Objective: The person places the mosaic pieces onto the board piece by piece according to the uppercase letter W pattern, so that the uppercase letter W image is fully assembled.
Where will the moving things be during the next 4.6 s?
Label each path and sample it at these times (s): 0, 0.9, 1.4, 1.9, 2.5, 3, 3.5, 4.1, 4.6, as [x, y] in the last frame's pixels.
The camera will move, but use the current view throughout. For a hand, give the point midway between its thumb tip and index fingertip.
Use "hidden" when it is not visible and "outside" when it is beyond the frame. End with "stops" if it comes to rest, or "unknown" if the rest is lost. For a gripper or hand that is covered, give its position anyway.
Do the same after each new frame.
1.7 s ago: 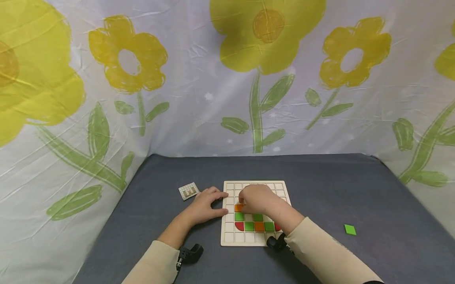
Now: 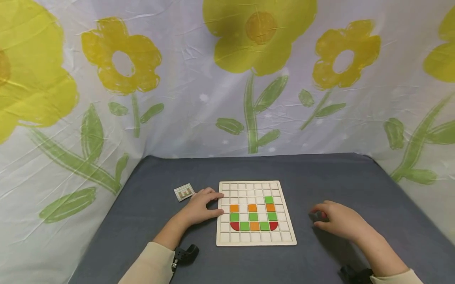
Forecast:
green square mosaic tile: hidden [343, 228] [338, 227] [320, 215] [289, 199] [269, 194] [247, 193] [236, 199] [234, 200]
right hand: [304, 218] [340, 229] [335, 228] [316, 217] [287, 201] [266, 196] [245, 195] [234, 199] [231, 200]

